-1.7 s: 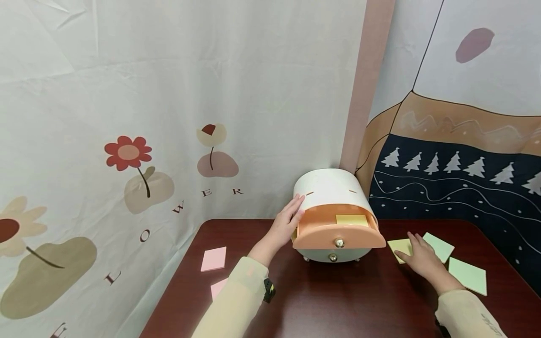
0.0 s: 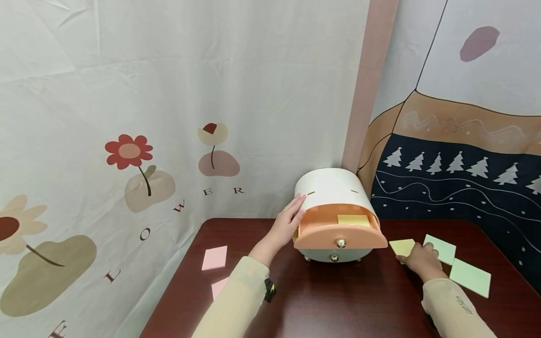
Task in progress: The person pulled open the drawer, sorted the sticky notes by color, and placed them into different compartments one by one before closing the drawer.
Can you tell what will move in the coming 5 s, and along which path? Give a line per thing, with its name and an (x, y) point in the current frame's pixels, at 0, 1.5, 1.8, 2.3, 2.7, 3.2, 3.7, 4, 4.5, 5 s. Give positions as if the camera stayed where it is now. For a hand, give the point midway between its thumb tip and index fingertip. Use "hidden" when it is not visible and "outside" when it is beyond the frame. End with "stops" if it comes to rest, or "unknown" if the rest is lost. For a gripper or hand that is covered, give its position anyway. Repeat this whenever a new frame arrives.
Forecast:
yellow sticky note pad: (404, 249) (403, 248) (403, 248) (403, 250) (403, 245) (404, 241) (407, 239) (407, 237) (409, 232) (403, 225)
right hand: (402, 254) (406, 243) (405, 241) (403, 243) (401, 245) (400, 243) (403, 244) (405, 243) (406, 240) (402, 234)

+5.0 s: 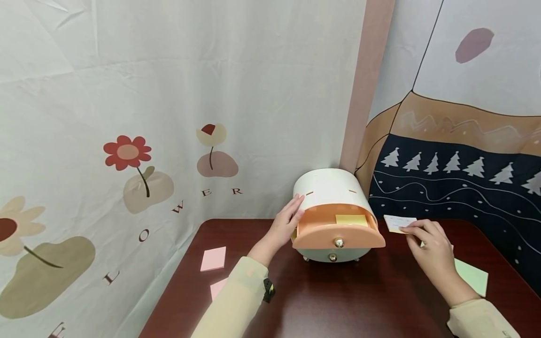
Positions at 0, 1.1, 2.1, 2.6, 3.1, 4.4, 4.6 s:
yellow sticky note pad: (401, 224) (393, 218) (361, 215) (350, 214) (340, 210) (335, 214) (336, 213)
right hand: (400, 233) (392, 226) (362, 221) (349, 219) (336, 213) (330, 213) (330, 214)

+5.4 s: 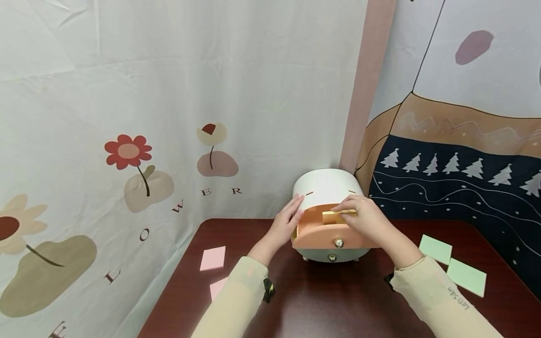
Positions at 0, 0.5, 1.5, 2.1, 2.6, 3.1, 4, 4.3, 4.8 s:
orange drawer: (338, 236) (338, 236) (338, 236) (338, 236) (338, 236) (338, 232) (336, 224) (336, 222) (334, 217)
right hand: (329, 214) (332, 215) (349, 214) (356, 232) (347, 242) (341, 247) (339, 243) (338, 240) (334, 234)

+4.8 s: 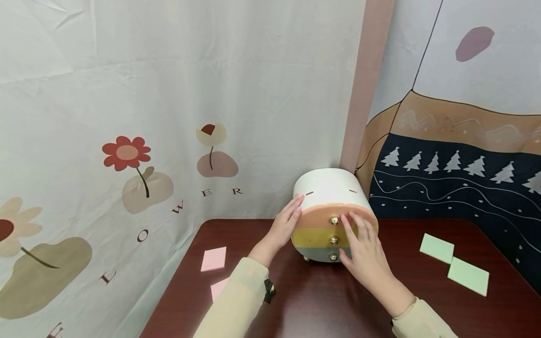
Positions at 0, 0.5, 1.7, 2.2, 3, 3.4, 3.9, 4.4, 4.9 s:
right hand: (335, 234) (335, 234) (339, 241) (333, 245) (323, 242) (323, 244) (325, 248) (325, 252) (325, 258)

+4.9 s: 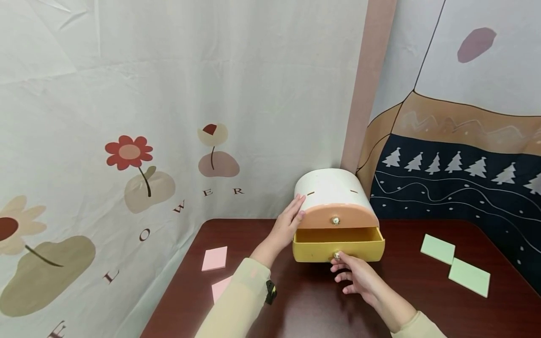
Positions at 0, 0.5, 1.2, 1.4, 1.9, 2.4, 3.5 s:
right hand: (326, 258) (327, 263) (328, 269) (328, 270) (328, 271) (335, 282) (412, 270)

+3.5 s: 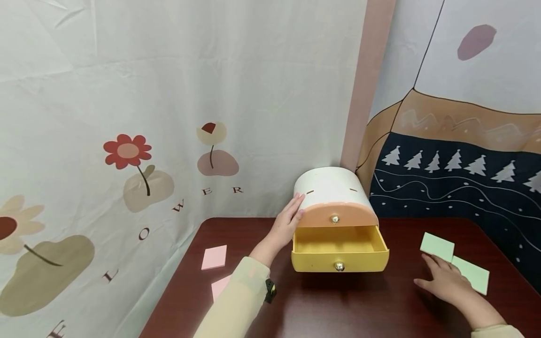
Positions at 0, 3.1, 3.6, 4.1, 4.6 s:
right hand: (411, 268) (460, 271) (461, 264) stops

